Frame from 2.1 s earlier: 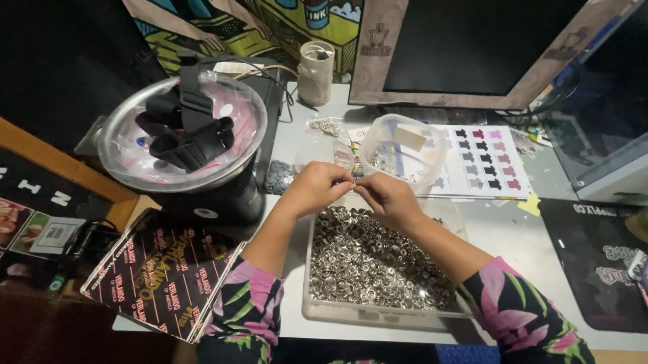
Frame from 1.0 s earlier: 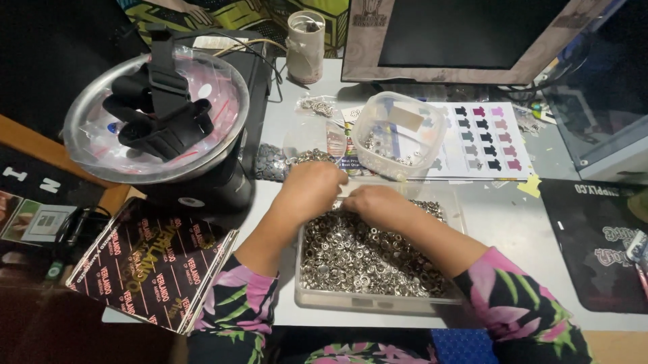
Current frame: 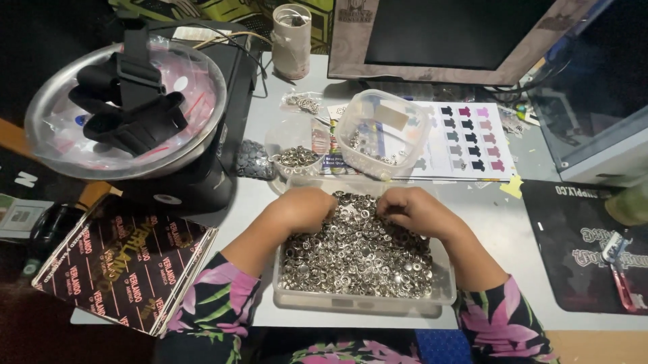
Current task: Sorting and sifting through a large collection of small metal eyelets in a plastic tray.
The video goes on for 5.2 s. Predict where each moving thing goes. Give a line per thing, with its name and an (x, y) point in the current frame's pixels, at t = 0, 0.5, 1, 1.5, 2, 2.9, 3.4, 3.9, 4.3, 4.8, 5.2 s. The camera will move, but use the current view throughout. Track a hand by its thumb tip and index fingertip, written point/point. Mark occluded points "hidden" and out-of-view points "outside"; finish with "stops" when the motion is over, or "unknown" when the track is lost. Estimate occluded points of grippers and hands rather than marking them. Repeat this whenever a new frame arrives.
small bunch of metal eyelets: hidden (285, 147) (355, 202) hidden hidden hidden hidden hidden (333, 182) (302, 168) (274, 155)
left hand: (314, 225)/(324, 221) (295, 145)/(295, 138) (371, 207)/(368, 192) (312, 153)/(310, 152) (300, 150)/(299, 152) (317, 196)/(315, 204) (312, 191)/(313, 201) (314, 186)/(315, 190) (320, 183)/(320, 187) (334, 186)/(328, 193) (284, 145)/(282, 147)
right hand: (386, 219)/(379, 214) (386, 214)/(380, 212) (383, 203)/(378, 201) (367, 210)/(360, 210) (367, 219)/(361, 215) (368, 212)/(363, 211) (376, 207)/(368, 203) stops

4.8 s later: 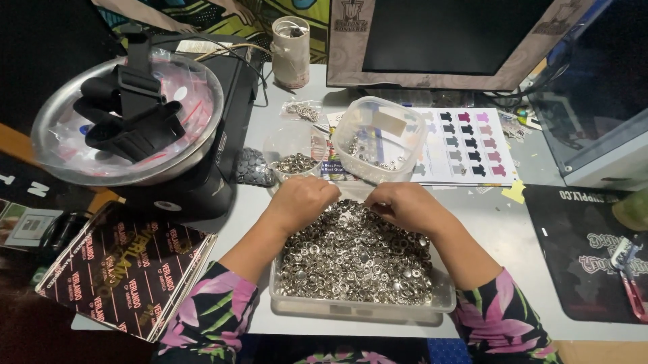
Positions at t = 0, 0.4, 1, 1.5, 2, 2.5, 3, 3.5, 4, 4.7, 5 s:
small bunch of metal eyelets: (302, 173) (274, 161) (357, 213) (287, 163) (344, 226) (322, 203) (297, 177) (276, 166) (324, 189) (276, 164) (288, 174)
left hand: (333, 190)/(328, 198) (283, 151)/(282, 153) (367, 220)/(361, 210) (296, 156)/(294, 156) (336, 237)/(346, 234) (331, 231)/(333, 229) (311, 166)/(314, 162) (285, 155)/(286, 153) (328, 192)/(334, 182) (287, 156)/(287, 151) (300, 165)/(303, 159)
right hand: (374, 211)/(368, 209) (375, 210)/(367, 208) (368, 213)/(360, 208) (373, 245)/(368, 236) (380, 239)/(377, 234) (380, 245)/(353, 241) (375, 237)/(371, 234) (373, 230)/(371, 228) (374, 230)/(371, 227) (378, 227)/(371, 225) (378, 226)/(371, 225)

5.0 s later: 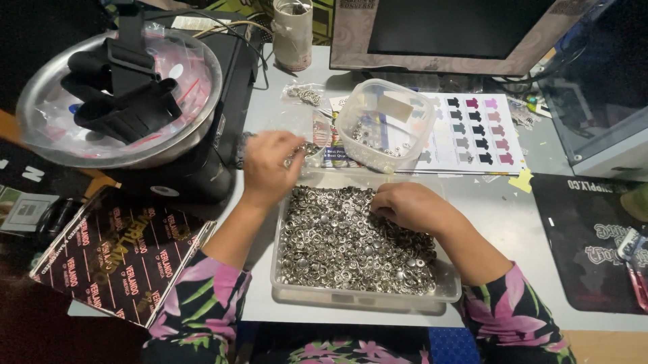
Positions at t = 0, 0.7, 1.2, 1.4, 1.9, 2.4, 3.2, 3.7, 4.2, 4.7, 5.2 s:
small bunch of metal eyelets: (291, 159) (311, 183) (325, 200) (330, 206) (357, 214) (363, 209) (270, 149) (323, 167) (366, 197) (288, 139) (287, 143)
left hand: (302, 149)/(306, 143) (329, 203)/(335, 199) (336, 207)/(337, 201) (340, 211)/(341, 209) (356, 218)/(358, 212) (359, 213)/(365, 213) (281, 138)/(285, 134) (341, 164)/(343, 159) (367, 201)/(366, 198) (291, 137)/(289, 133) (295, 143)/(297, 135)
right hand: (382, 213)/(375, 213) (382, 214)/(377, 214) (382, 214)/(377, 215) (370, 213)/(367, 208) (365, 214)/(368, 213) (365, 210)/(364, 214) (383, 224)/(370, 218) (382, 207)/(371, 205) (371, 201)/(368, 196) (402, 204)/(396, 204) (395, 227)/(393, 217)

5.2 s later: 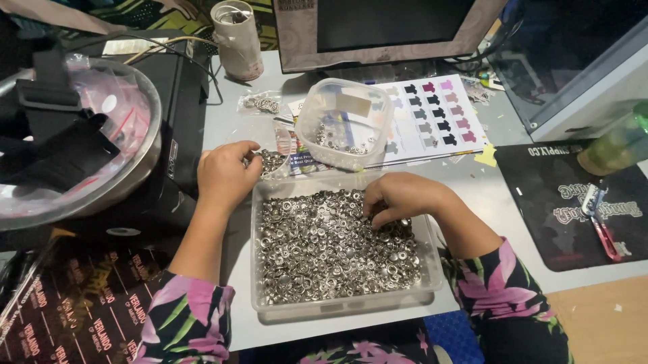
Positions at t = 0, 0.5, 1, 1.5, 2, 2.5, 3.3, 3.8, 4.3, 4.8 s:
small bunch of metal eyelets: (249, 160) (270, 166) (299, 191) (327, 216) (338, 221) (338, 218) (341, 217) (343, 216) (343, 216) (337, 209)
left hand: (258, 158)/(258, 150) (283, 157)/(281, 153) (308, 250)/(318, 229) (327, 218)/(331, 218) (334, 221)/(344, 220) (333, 224)/(345, 216) (323, 250)/(331, 246) (332, 220)/(340, 220) (344, 225)/(339, 227) (330, 220)/(342, 219)
right hand: (372, 227)/(368, 216) (357, 221)/(357, 221) (366, 232)/(357, 224) (364, 229)/(362, 232) (364, 236)/(359, 238) (365, 232)/(359, 236) (357, 232)/(355, 230) (355, 223)/(346, 217) (351, 216)/(336, 203) (348, 213)/(332, 201)

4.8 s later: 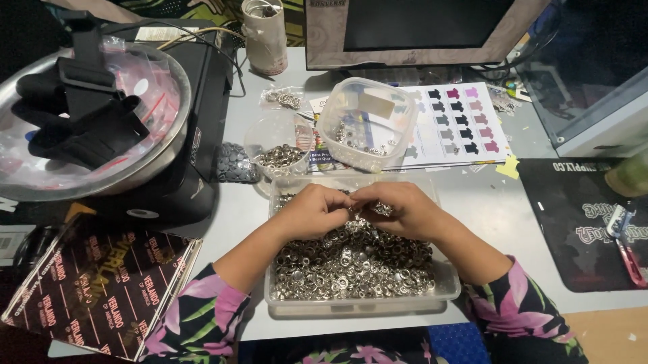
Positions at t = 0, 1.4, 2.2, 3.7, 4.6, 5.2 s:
small bunch of metal eyelets: (352, 207) (344, 223) (290, 183) hidden hidden hidden
left hand: (344, 218)/(356, 218) (346, 226)/(351, 226) (296, 189)/(303, 182) (318, 231)/(322, 230) (329, 233)/(336, 225) (329, 258)/(336, 261)
right hand: (363, 212)/(348, 198) (376, 232)/(371, 228) (368, 219)/(362, 219) (373, 215)/(367, 213) (386, 249)/(374, 242) (382, 257)/(378, 259)

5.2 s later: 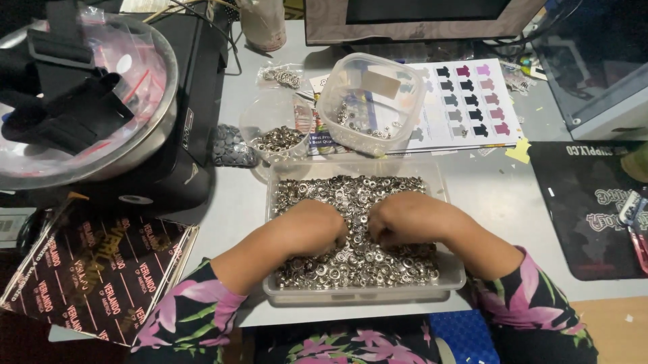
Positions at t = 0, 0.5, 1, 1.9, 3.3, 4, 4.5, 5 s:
small bunch of metal eyelets: hidden (351, 199) (355, 202) (356, 202) (253, 133) (353, 187) hidden hidden
left hand: (330, 245)/(336, 247) (345, 201)/(352, 196) (345, 202)/(354, 200) (345, 204)/(357, 200) (262, 127)/(260, 129) (353, 195)/(357, 190) (270, 133)/(266, 119) (302, 183)/(304, 191)
right hand: (384, 244)/(379, 246) (371, 211)/(360, 203) (368, 210)/(358, 208) (370, 206)/(363, 208) (382, 242)/(379, 240) (358, 205)/(351, 194) (379, 229)/(359, 216) (373, 228)/(372, 225)

